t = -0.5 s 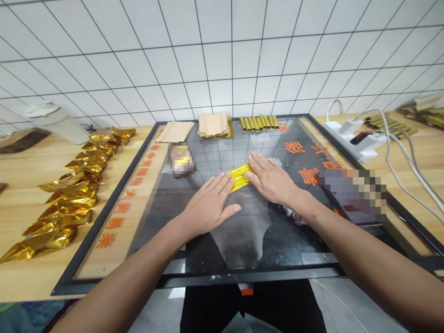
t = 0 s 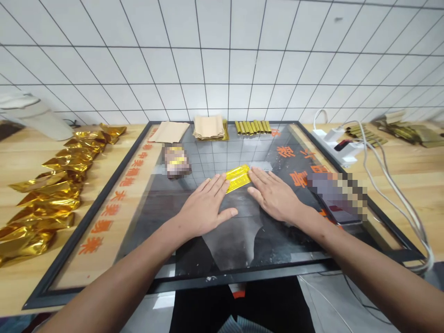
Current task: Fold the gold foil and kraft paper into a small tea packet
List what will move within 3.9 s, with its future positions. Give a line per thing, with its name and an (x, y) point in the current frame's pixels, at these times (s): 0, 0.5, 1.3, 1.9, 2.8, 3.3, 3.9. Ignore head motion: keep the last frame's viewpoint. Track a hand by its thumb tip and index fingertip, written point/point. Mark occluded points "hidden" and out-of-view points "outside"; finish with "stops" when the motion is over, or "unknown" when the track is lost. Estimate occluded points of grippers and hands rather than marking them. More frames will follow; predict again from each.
left hand: (238, 211)/(229, 183) (237, 210)/(231, 182) (238, 210)/(231, 182) (237, 211)/(231, 180) (235, 210)/(230, 182) (233, 201)/(232, 184) (220, 190)/(227, 185)
right hand: (249, 190)/(248, 173) (239, 202)/(237, 183) (236, 182)/(236, 169) (224, 187)/(225, 171) (232, 181)/(233, 167) (245, 170)/(241, 160) (246, 171)/(237, 167)

